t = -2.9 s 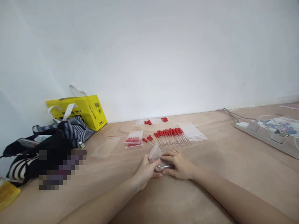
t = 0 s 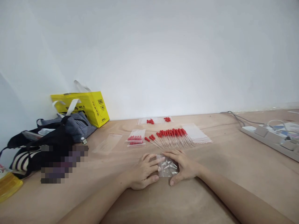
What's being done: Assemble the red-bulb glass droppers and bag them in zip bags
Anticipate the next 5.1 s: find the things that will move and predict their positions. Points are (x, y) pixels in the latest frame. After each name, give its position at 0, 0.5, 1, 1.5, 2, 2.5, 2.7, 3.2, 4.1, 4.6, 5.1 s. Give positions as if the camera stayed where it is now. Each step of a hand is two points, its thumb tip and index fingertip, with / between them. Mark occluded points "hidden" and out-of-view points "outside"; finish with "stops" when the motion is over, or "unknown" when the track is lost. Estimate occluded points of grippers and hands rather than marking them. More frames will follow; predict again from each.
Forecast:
red-bulb glass dropper: (152, 142) (152, 142) (153, 142) (141, 155) (154, 160) (157, 163) (160, 163) (166, 159) stops
red-bulb glass dropper: (155, 141) (155, 141) (155, 141) (155, 141) (155, 141) (155, 141) (155, 141) (155, 141) (137, 159) (153, 164) (166, 167)
left hand: (158, 180)/(164, 173) (150, 158)/(153, 157) (151, 141)/(151, 142) (135, 153)/(136, 156) (149, 160)/(150, 163) (148, 165)/(149, 162) (151, 165)/(152, 164) (149, 145)/(152, 143) (129, 156)/(131, 158) (148, 165)/(149, 166) (157, 168)/(155, 162)
right hand: (172, 186)/(163, 154) (170, 180)/(164, 152) (169, 178)/(163, 153) (168, 177)/(163, 154) (166, 178)/(161, 155) (170, 185)/(161, 156) (172, 185)/(162, 157) (168, 184)/(161, 156) stops

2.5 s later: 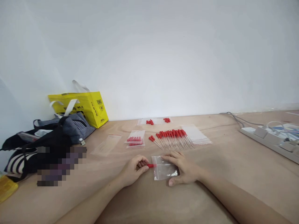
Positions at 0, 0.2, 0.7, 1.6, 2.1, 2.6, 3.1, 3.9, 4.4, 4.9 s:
red-bulb glass dropper: (157, 166) (161, 166) (167, 162) stops
red-bulb glass dropper: (155, 142) (155, 142) (155, 142) (137, 161) (154, 166) (166, 170) stops
red-bulb glass dropper: (156, 142) (156, 142) (156, 142) (156, 142) (156, 142) (156, 142) (153, 144) (146, 162) (156, 163) (159, 165)
left hand: (148, 167)/(149, 163) (151, 166)/(152, 166) (149, 146)/(152, 144) (128, 158)/(130, 160) (148, 167)/(149, 168) (157, 170)/(155, 163) (149, 144)/(151, 143) (138, 162)/(139, 165) (144, 162)/(151, 161) (152, 163)/(150, 160)
right hand: (170, 187)/(161, 158) (172, 188)/(162, 158) (169, 186)/(161, 158) (169, 186)/(161, 159) (169, 187)/(160, 159) (169, 186)/(161, 159) (170, 185)/(162, 158) (170, 186)/(162, 159) (169, 185)/(162, 159) (164, 185)/(157, 159)

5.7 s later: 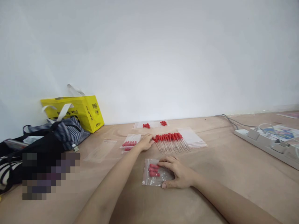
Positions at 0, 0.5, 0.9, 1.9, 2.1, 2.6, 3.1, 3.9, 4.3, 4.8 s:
red-bulb glass dropper: (156, 144) (150, 148) (143, 152) (127, 170) (132, 171) (147, 172) (155, 171) hidden hidden hidden
red-bulb glass dropper: (158, 144) (154, 150) (150, 156) (148, 159) stops
right hand: (164, 192)/(157, 165) (164, 192)/(157, 165) (165, 192)/(157, 166) (165, 192)/(157, 166) (165, 192)/(157, 167) (165, 192)/(157, 166) (163, 191)/(156, 165) (163, 182)/(156, 170) (164, 183)/(156, 171) (165, 179)/(158, 173)

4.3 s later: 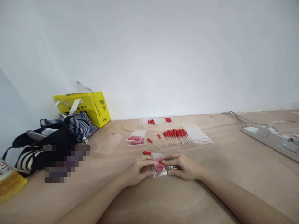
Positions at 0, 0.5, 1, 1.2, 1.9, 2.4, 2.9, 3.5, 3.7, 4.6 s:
red-bulb glass dropper: (154, 152) (154, 152) (154, 152) (154, 152) (154, 152) (154, 152) (154, 152) (151, 151) (137, 154) (151, 167)
left hand: (153, 173)/(159, 163) (152, 172)/(161, 166) (152, 172)/(159, 164) (151, 172)/(158, 160) (151, 171)/(159, 157) (153, 171)/(159, 157) (154, 171)/(160, 158) (142, 151)/(143, 153) (129, 156)/(131, 157) (141, 165)/(142, 167)
right hand: (169, 175)/(161, 164) (170, 172)/(163, 166) (170, 170)/(163, 164) (170, 170)/(164, 163) (172, 175)/(164, 156) stops

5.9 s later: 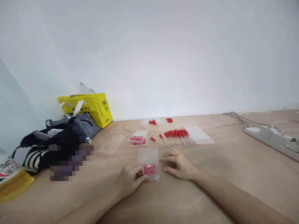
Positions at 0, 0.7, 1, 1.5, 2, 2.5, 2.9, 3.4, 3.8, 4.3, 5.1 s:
clear zip bag: (149, 165) (155, 151) (154, 150) (154, 149) stops
left hand: (147, 175)/(141, 178) (147, 165)/(150, 166) (149, 163)/(150, 162) (153, 158)/(153, 160) (154, 157)/(153, 160) (158, 155)/(156, 158) (157, 155)/(159, 156) (160, 156)/(159, 159) (155, 156)/(155, 157) (154, 155)/(155, 156) (150, 156)/(151, 158)
right hand: (165, 172)/(161, 162) (167, 159)/(167, 163) (165, 156)/(168, 160) (164, 156)/(167, 159) (164, 154)/(167, 159) (164, 153)/(166, 157) (163, 154)/(164, 157) (163, 154)/(165, 158) (164, 154)/(165, 157) (162, 154)/(162, 157) (162, 154)/(162, 158)

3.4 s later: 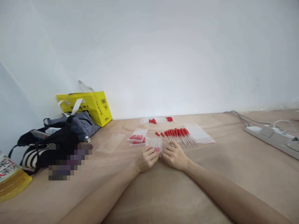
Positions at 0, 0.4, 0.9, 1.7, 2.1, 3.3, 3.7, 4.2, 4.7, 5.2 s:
clear zip bag: (154, 146) (155, 147) (156, 147) (155, 147) (154, 149) (145, 133) (144, 136) stops
clear zip bag: (112, 143) (112, 143) (112, 143) (112, 143) (112, 143) (112, 143) (112, 143) (114, 162) (152, 164) (154, 162)
left hand: (159, 155)/(158, 158) (155, 155)/(155, 156) (154, 154)/(155, 156) (150, 155)/(150, 157) (149, 158)/(143, 162) (145, 135)/(150, 133) (134, 142)/(135, 136) (112, 186)/(116, 167) (151, 176)/(156, 159) (156, 171)/(158, 153)
right hand: (163, 153)/(165, 157) (164, 153)/(165, 157) (162, 153)/(162, 156) (161, 153)/(162, 157) (163, 155)/(164, 159) (166, 161)/(161, 155) (166, 161)/(163, 159) (165, 161)/(162, 159) (170, 171)/(164, 163) (170, 193)/(157, 172)

